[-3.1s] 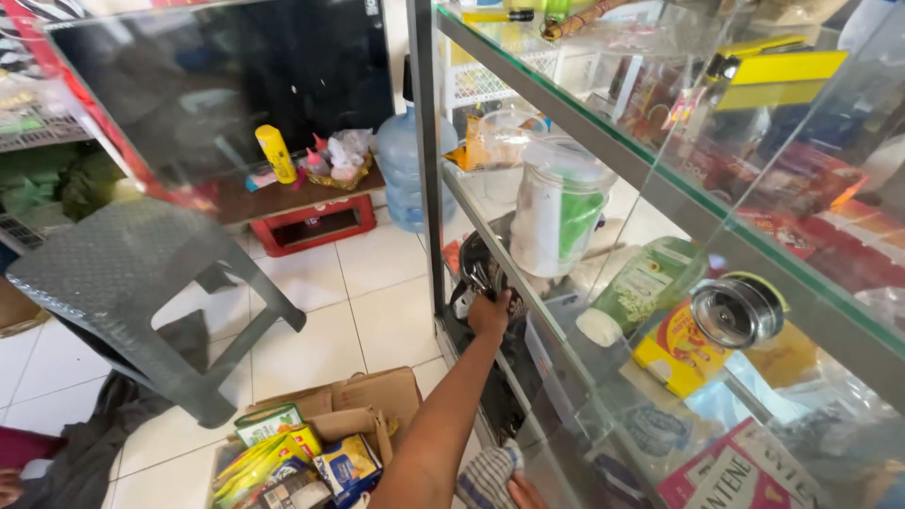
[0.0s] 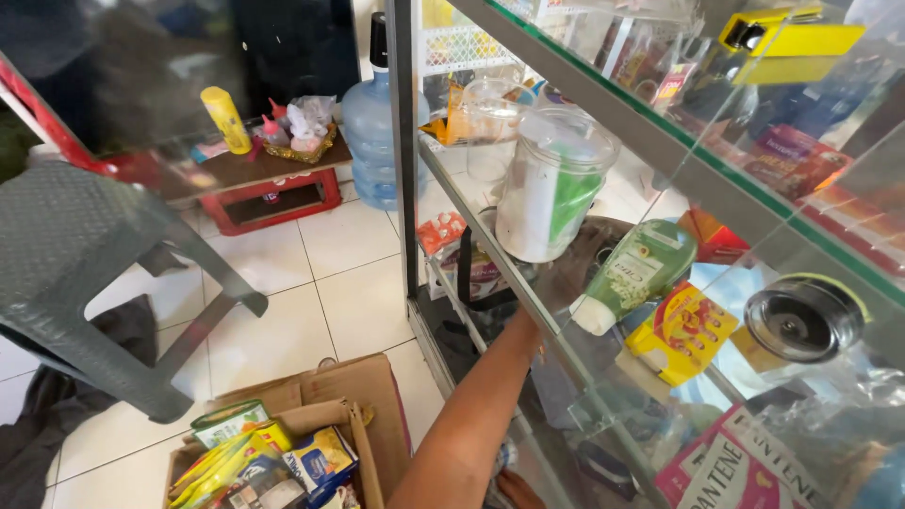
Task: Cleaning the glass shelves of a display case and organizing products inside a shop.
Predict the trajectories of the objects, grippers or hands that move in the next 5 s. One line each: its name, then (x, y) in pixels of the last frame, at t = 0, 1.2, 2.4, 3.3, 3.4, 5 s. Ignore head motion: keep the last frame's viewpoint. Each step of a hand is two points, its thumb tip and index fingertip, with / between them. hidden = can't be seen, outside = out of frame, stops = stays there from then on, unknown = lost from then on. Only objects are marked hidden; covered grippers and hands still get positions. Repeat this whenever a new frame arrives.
checked cleaning cloth: (505, 460) (556, 501) (544, 495) outside outside hidden
left hand: (583, 270)/(580, 234) (571, 401)/(560, 374) (580, 404)/(492, 316) outside outside unknown
right hand: (499, 506)/(495, 478) outside/(578, 470) outside/(567, 476) outside outside unknown

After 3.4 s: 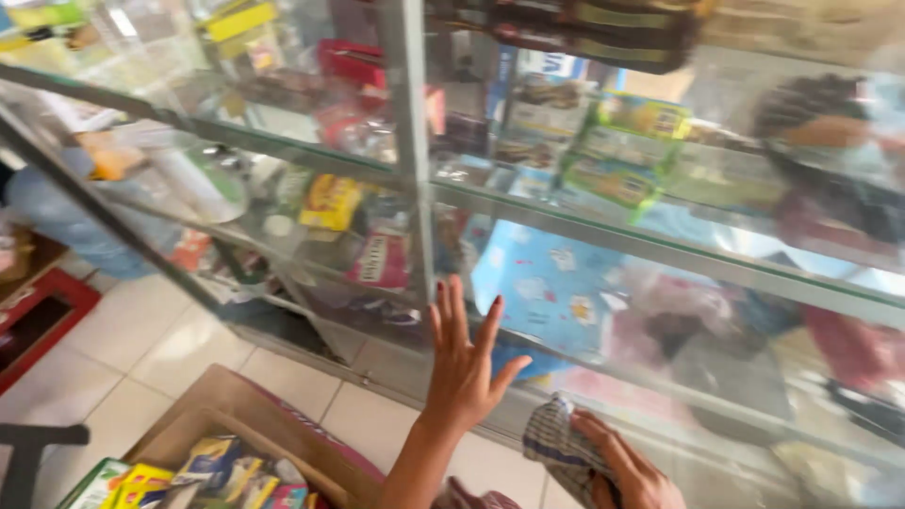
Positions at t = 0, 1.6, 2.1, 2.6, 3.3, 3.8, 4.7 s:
checked cleaning cloth: (561, 444) hidden hidden hidden outside (673, 491) (642, 484)
left hand: (528, 358)/(496, 295) (645, 390)/(602, 320) (634, 394)/(591, 321) (632, 387)/(580, 317) (646, 393)/(568, 325) (627, 399)/(545, 334) (607, 392)/(529, 327)

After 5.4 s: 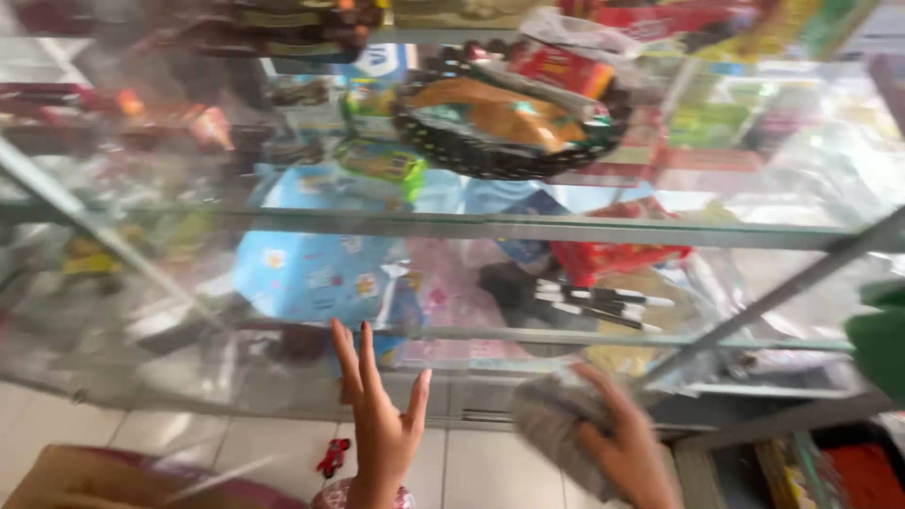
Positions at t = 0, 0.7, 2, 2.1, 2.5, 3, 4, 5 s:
checked cleaning cloth: (561, 421) (682, 390) (746, 429) (729, 449) (696, 491) (726, 471) (726, 394) (740, 378)
sliding glass door panel: (636, 240) (609, 247) (622, 245) (622, 245) (622, 245) (622, 245) (585, 228) (580, 221)
left hand: (424, 370)/(360, 323) (476, 395)/(432, 341) (414, 385)/(352, 350) (439, 386)/(389, 350) (613, 361)/(587, 296) (634, 333)/(605, 272) (635, 331)/(625, 286) (596, 328)/(596, 286)
right hand: (588, 432)/(583, 369) (702, 386)/(753, 339) (784, 437)/(790, 381) (772, 456)/(768, 400) (734, 485)/(716, 464) (730, 437)/(746, 413) (734, 366)/(819, 319) (759, 349)/(860, 319)

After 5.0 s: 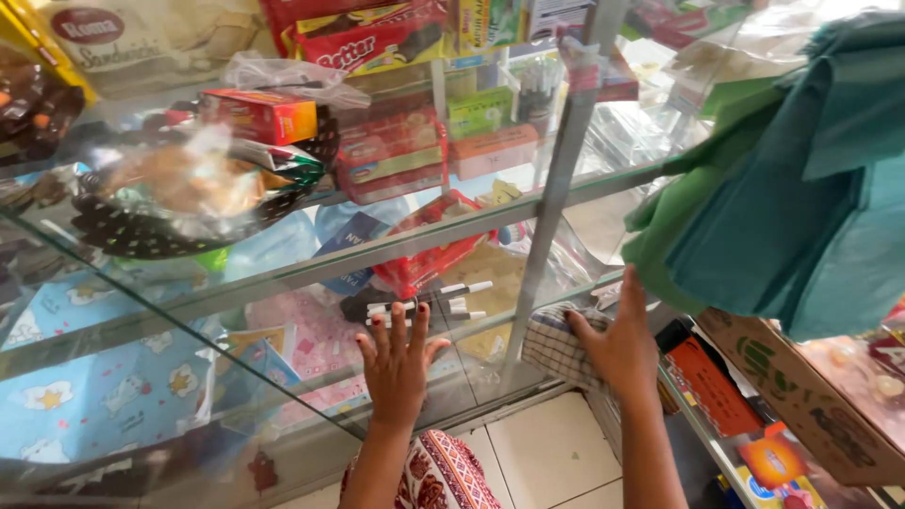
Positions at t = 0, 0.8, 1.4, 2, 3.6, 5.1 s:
checked cleaning cloth: (561, 345) (544, 364) (547, 376) (440, 342) hidden (532, 372)
sliding glass door panel: (382, 254) (370, 261) (382, 253) (423, 258) stops
left hand: (447, 339)/(421, 306) (331, 418)/(297, 404) (343, 420)/(295, 406) (226, 404)/(112, 401) (141, 464)/outside (356, 390)/(270, 370)
right hand: (568, 315)/(626, 266) (553, 334)/(596, 274) (552, 345)/(588, 279) (435, 329)/(451, 234) unknown

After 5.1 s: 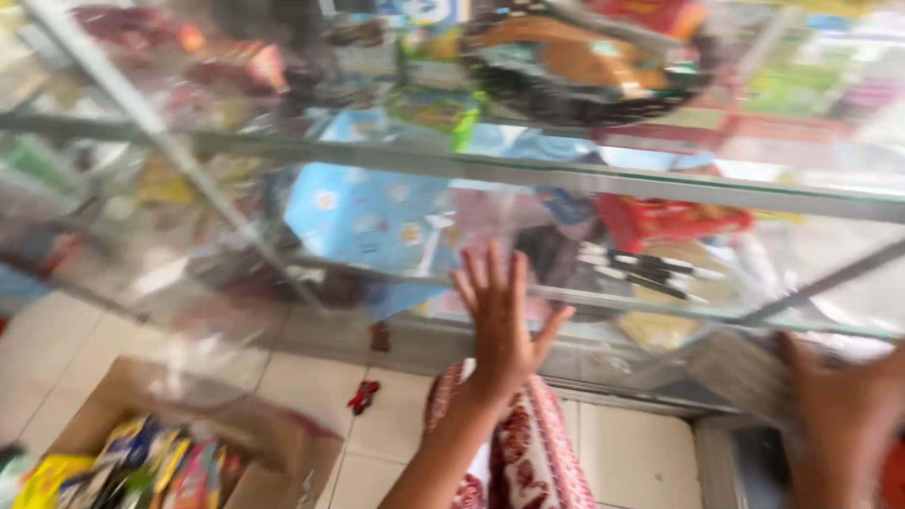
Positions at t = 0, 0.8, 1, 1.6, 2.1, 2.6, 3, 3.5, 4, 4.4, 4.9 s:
checked cleaning cloth: (735, 375) (718, 477) (738, 492) outside (670, 229) (629, 179) (389, 133) (314, 307) (287, 319) (302, 307) (217, 234)
sliding glass door panel: (212, 198) (212, 198) (212, 198) (212, 198) (212, 198) (212, 198) (212, 198) (212, 198) (212, 198) (212, 198) (248, 190)
left hand: (571, 307)/(518, 254) (534, 264)/(502, 227) (529, 265)/(497, 229) (597, 281)/(591, 228) (561, 279)/(551, 227) (370, 364)/(311, 328) (273, 423)/(196, 403) (210, 488)/(129, 476) outside/(123, 507) outside (126, 437)/(32, 443)
right hand: (765, 346)/(902, 332) (732, 438)/(793, 396) (753, 452)/(815, 413) outside (672, 235)/(647, 216) (622, 214)/(622, 191) (413, 212)/(388, 193) (339, 328)/(305, 322) (317, 342)/(285, 328) (335, 327)/(303, 308) (194, 263)/(140, 248)

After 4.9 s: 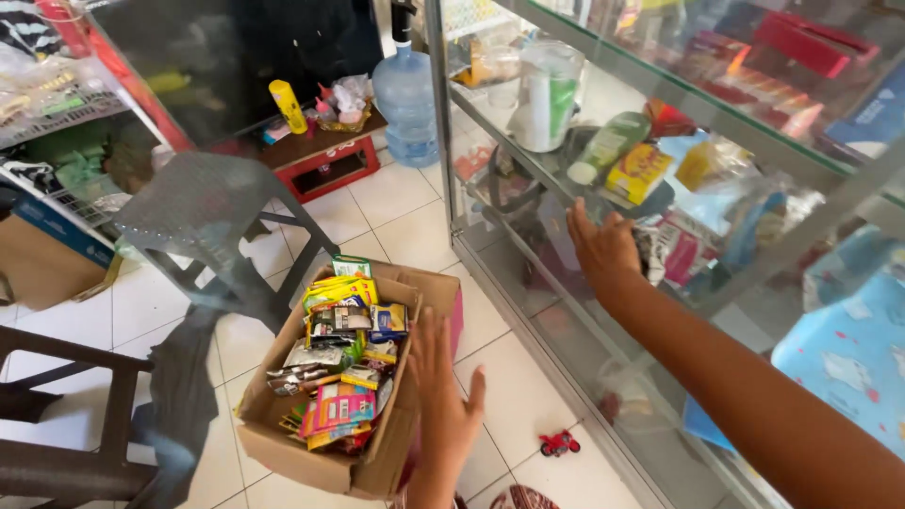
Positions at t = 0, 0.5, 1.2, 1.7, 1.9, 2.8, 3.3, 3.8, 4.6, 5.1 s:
checked cleaning cloth: (643, 247) (634, 244) (658, 277) (627, 221) (603, 199) (559, 167) (629, 355) outside outside outside
sliding glass door panel: (735, 240) (686, 225) (698, 250) (678, 221) (662, 213) (620, 187) (600, 195) (600, 195) hidden hidden
left hand: (485, 365)/(443, 315) (514, 312)/(487, 269) (554, 315)/(541, 270) (565, 318)/(553, 271) (558, 314)/(546, 269) (537, 318)/(522, 279) (565, 329)/(569, 284) (646, 360)/(639, 307) outside outside
right hand: (597, 254)/(574, 211) (589, 240)/(579, 211) (613, 278)/(611, 248) (576, 232)/(564, 187) (560, 234)/(550, 181) (508, 179)/(509, 128) (607, 362)/(663, 307) outside/(779, 476) outside outside

